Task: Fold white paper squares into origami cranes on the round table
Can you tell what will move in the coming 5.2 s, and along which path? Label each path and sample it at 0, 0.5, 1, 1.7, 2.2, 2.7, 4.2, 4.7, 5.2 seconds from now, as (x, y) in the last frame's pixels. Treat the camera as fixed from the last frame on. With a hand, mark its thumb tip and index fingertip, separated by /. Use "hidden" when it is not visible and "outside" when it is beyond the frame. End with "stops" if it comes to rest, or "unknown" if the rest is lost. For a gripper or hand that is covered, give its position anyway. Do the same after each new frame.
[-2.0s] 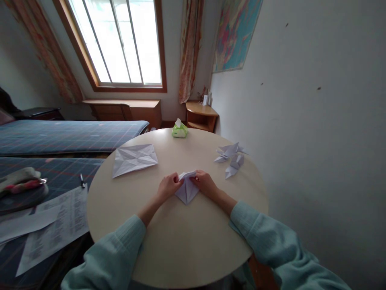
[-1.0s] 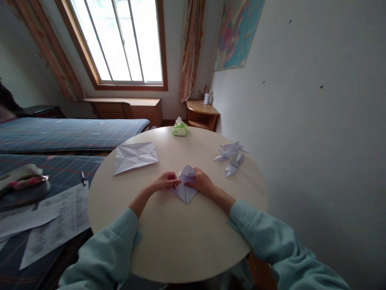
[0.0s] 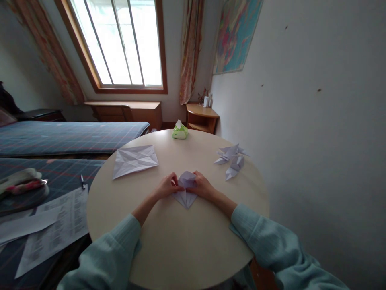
left hand: (184, 190)/(176, 183) (184, 192)/(180, 176) (184, 192)/(185, 177) (183, 190)/(184, 177) (183, 186)/(184, 180) (184, 184)/(185, 179) (177, 184)/(180, 186) (179, 184)/(180, 186) (176, 190)/(184, 194)
right hand: (186, 190)/(188, 181) (188, 184)/(188, 181) (189, 184)/(189, 181) (184, 205)/(185, 173) (187, 186)/(186, 179) (187, 186)/(186, 180) (192, 184)/(190, 186) (192, 183)/(189, 186) (189, 186)/(189, 187)

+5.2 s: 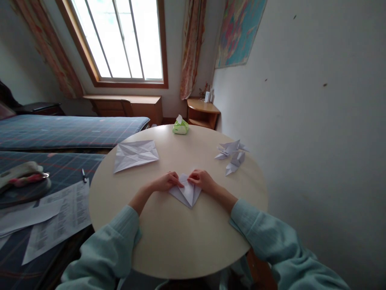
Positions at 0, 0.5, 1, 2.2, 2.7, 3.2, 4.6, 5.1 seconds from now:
partly folded white origami paper: (187, 190) (187, 190) (188, 182) (192, 164) (188, 179) stops
left hand: (176, 184)/(184, 188) (184, 195)/(181, 182) (184, 189)/(183, 177) (180, 173)/(178, 163) (183, 191)/(188, 174) (182, 193)/(187, 178) (188, 186)/(195, 178) (188, 186)/(194, 178)
right hand: (189, 180)/(189, 182) (186, 193)/(188, 181) (191, 178)/(189, 172) (198, 169)/(200, 171) (187, 192)/(184, 176) (190, 186)/(186, 177) (195, 177)/(192, 175) (197, 176)/(196, 176)

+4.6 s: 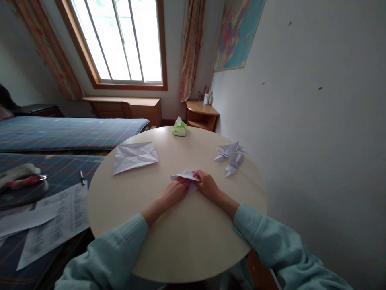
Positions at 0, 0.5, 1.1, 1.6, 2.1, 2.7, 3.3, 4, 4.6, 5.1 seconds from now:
left hand: (188, 188)/(194, 180) (188, 187)/(193, 179) (188, 187)/(193, 178) (188, 186)/(193, 178) (187, 187)/(192, 171) (191, 190)/(192, 173) (194, 190)/(191, 186) (190, 187)/(192, 186) (188, 196)/(189, 193) (186, 193)/(185, 190)
right hand: (194, 179)/(191, 177) (196, 178)/(195, 178) (198, 179)/(190, 173) (198, 178)/(193, 172) (198, 176)/(200, 175) (198, 177)/(201, 176) (195, 175)/(202, 175) (204, 182)/(197, 181) (198, 181)/(198, 181) (190, 181)/(192, 178)

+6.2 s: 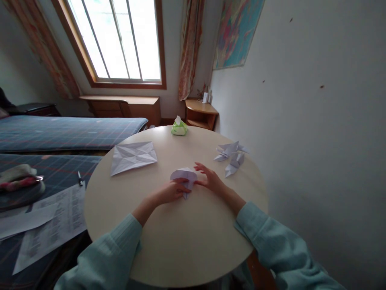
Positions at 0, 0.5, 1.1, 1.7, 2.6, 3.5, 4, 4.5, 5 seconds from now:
left hand: (182, 194)/(191, 193) (186, 195)/(191, 191) (196, 178)/(192, 179) (189, 179)/(190, 178) (186, 189)/(191, 187) (187, 190)/(190, 189) (187, 190)/(190, 188) (187, 189)/(191, 185) (188, 189)/(192, 186)
right hand: (194, 182)/(195, 162) (190, 182)/(188, 168) (190, 181)/(186, 169) (187, 185)/(186, 168) (190, 181)/(188, 169) (193, 175)/(193, 175) (194, 175)/(195, 176) (192, 177)/(189, 176) (191, 175)/(189, 175)

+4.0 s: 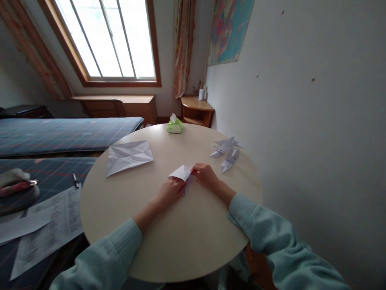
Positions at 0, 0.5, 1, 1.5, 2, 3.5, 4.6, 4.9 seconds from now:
left hand: (183, 187)/(186, 186) (183, 187)/(188, 183) (184, 187)/(189, 183) (185, 188)/(189, 185) (176, 175)/(172, 174) (174, 173)/(173, 170) (172, 181)/(171, 175) (175, 180)/(169, 182)
right hand: (190, 172)/(191, 173) (188, 174)/(185, 173) (187, 173)/(185, 173) (188, 173)/(184, 167) (185, 176)/(183, 172) (185, 175)/(183, 171) (183, 178)/(184, 172) (183, 178)/(184, 171)

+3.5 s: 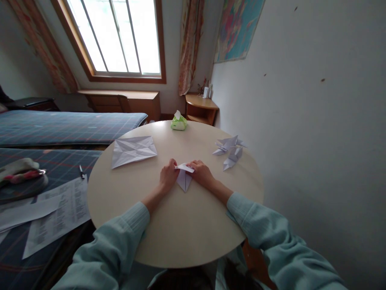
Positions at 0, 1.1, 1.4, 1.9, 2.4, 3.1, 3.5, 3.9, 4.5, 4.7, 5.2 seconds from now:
left hand: (177, 168)/(176, 165) (175, 175)/(174, 170) (179, 174)/(173, 176) (183, 171)/(179, 176) (185, 168)/(180, 173) (181, 179)/(175, 187) (185, 180)/(181, 187) (185, 185)/(180, 184) (187, 190)/(177, 184) (188, 190)/(176, 184) (183, 179)/(177, 161)
right hand: (188, 171)/(187, 167) (186, 173)/(187, 167) (186, 173)/(187, 167) (183, 178)/(188, 166) (183, 177)/(187, 167) (183, 177)/(187, 164) (183, 181)/(187, 157) (185, 181)/(186, 158) (185, 180)/(186, 161) (183, 184)/(187, 160) (182, 183)/(186, 160)

